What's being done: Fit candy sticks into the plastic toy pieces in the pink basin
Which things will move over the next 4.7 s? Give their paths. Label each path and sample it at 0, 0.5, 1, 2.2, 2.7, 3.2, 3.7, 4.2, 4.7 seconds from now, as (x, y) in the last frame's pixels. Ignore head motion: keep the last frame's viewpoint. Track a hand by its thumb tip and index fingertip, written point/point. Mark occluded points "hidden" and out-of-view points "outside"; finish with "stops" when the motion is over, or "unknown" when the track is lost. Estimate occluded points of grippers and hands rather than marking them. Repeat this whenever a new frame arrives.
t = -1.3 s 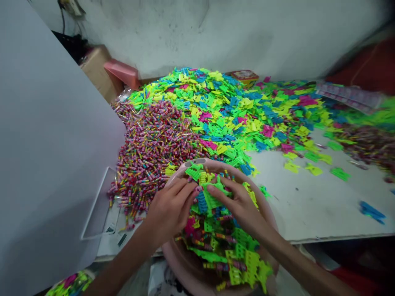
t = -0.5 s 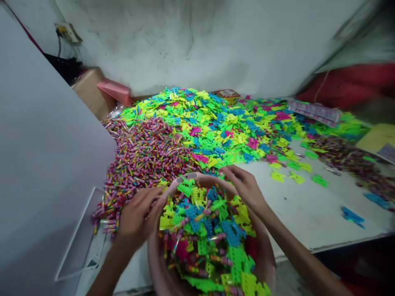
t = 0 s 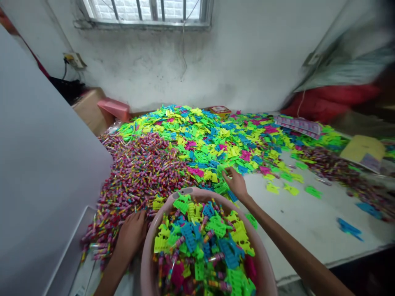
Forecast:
green plastic toy piece: (223, 171) (207, 206) (201, 223) (201, 233) (198, 238) (200, 239) (213, 224) stops
blue plastic toy piece: hidden hidden hidden hidden hidden hidden hidden (238, 188) (216, 202)
wrapped candy stick: hidden (151, 203) (180, 219) (184, 221) (182, 229) hidden hidden hidden hidden
left hand: (144, 221)/(147, 218) (154, 208)/(151, 203) (181, 222)/(186, 216) (182, 223)/(187, 220) (180, 233)/(187, 225) (202, 254)/(183, 226) (160, 228)/(164, 212) (141, 224)/(145, 220) (146, 205)/(144, 200)
right hand: (221, 170)/(222, 168) (202, 202)/(198, 195) (195, 223)/(189, 216) (190, 235)/(194, 237) (187, 233)/(195, 237) (189, 231)/(190, 234) (223, 188)/(222, 196) (232, 183)/(234, 185) (214, 197)/(213, 203)

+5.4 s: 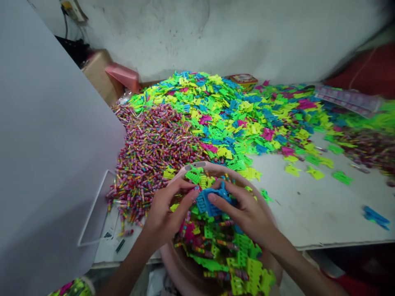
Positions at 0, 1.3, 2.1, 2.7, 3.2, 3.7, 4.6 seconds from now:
blue plastic toy piece: (213, 200) (213, 201) (211, 180) stops
yellow plastic toy piece: (251, 173) (251, 173) (249, 171) (235, 182) (211, 201) (214, 203) (209, 204)
wrapped candy stick: hidden hidden hidden (177, 177) (194, 191) (194, 189) hidden
left hand: (195, 193)/(197, 192) (219, 223)/(204, 193) (157, 192)/(159, 190) (176, 176)/(165, 181) (193, 192)/(197, 191) (193, 192)/(192, 192) (215, 216)/(198, 186)
right hand: (208, 193)/(207, 197) (209, 191)/(208, 194) (251, 164)/(252, 161) unknown

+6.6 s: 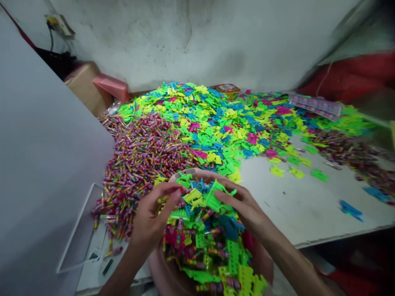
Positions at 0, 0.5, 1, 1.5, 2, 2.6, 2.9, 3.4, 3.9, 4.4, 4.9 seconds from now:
green plastic toy piece: (239, 184) (202, 210) (204, 213) (204, 213) (203, 216) (199, 214) (203, 210) (198, 199) (198, 199) hidden hidden
green plastic toy piece: hidden hidden hidden hidden hidden hidden hidden hidden (238, 161) (197, 199) (198, 202)
wrapped candy stick: (180, 191) (186, 198) (186, 200) (186, 202) (186, 209) hidden hidden hidden hidden hidden hidden
left hand: (179, 192)/(181, 188) (189, 199)/(192, 195) (189, 204)/(188, 199) (187, 206)/(188, 199) (185, 213)/(187, 206) (203, 226)/(189, 206) (210, 228)/(197, 207) (148, 202)/(153, 195) (144, 185)/(141, 183) (180, 193)/(183, 187) (179, 198)/(180, 194)

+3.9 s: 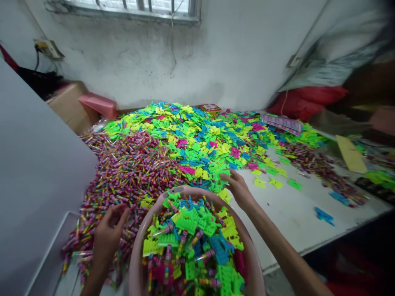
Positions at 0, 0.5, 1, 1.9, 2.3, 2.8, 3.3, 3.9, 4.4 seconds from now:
green plastic toy piece: (223, 176) (184, 222) (185, 225) (184, 224) (185, 221) (195, 218) (195, 218) (195, 218) hidden
yellow plastic toy piece: hidden hidden hidden hidden hidden hidden (207, 170) (195, 189) (192, 199)
left hand: (129, 210)/(125, 207) (165, 218)/(169, 210) (164, 224)/(166, 219) (189, 244)/(169, 209) (187, 239)/(176, 223) (128, 220)/(130, 216) (119, 205)/(120, 209) (132, 223)/(138, 217) (121, 192)/(129, 196)
right hand: (219, 172)/(221, 171) (176, 228)/(172, 208) (174, 220)/(171, 212) (176, 218)/(178, 217) (179, 213)/(178, 212) (204, 172)/(204, 169) (209, 165)/(208, 164) (194, 187)/(196, 185) unknown

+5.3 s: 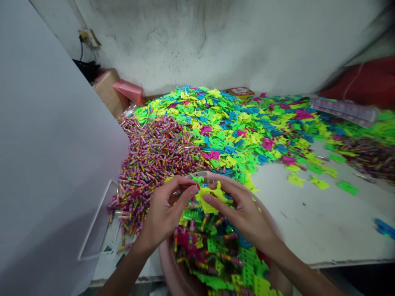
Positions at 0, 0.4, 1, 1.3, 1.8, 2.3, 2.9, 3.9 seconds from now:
yellow plastic toy piece: (211, 200) (211, 201) (211, 205) (209, 206) (211, 201) (213, 203) (212, 210) (212, 210)
wrapped candy stick: (194, 188) (194, 189) (194, 195) (193, 198) hidden hidden hidden hidden
left hand: (197, 186)/(197, 188) (197, 190)/(197, 192) (197, 197)/(196, 201) (197, 198)/(196, 201) (217, 216)/(199, 185) (218, 217)/(205, 201) (156, 193)/(157, 188) (192, 194)/(189, 191)
right hand: (204, 193)/(201, 188) (206, 197)/(202, 189) (206, 201)/(206, 203) (202, 198)/(200, 198) (204, 193)/(200, 187) (207, 194)/(203, 191) (237, 168)/(237, 163) (212, 196)/(207, 186)

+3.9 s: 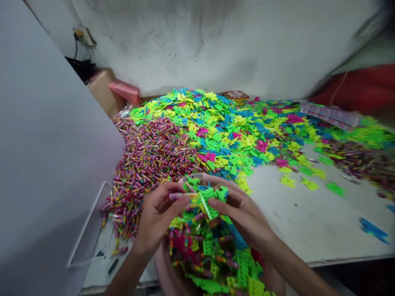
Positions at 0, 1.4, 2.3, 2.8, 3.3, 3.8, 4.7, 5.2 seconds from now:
green plastic toy piece: (212, 202) (210, 211) (207, 212) (209, 210) (226, 216) (226, 216) hidden hidden
wrapped candy stick: (180, 196) (193, 201) hidden hidden hidden hidden hidden hidden
left hand: (187, 197)/(184, 194) (194, 201)/(198, 198) (206, 222)/(192, 192) (216, 232)/(202, 208) (156, 195)/(157, 192) (151, 192)/(150, 191) (192, 200)/(196, 196) (194, 202)/(196, 210)
right hand: (208, 198)/(203, 188) (205, 210)/(198, 198) (199, 209)/(197, 207) (203, 207)/(199, 207) (236, 166)/(238, 165) (234, 162)/(237, 169) (208, 203)/(203, 206) (209, 206)/(204, 206)

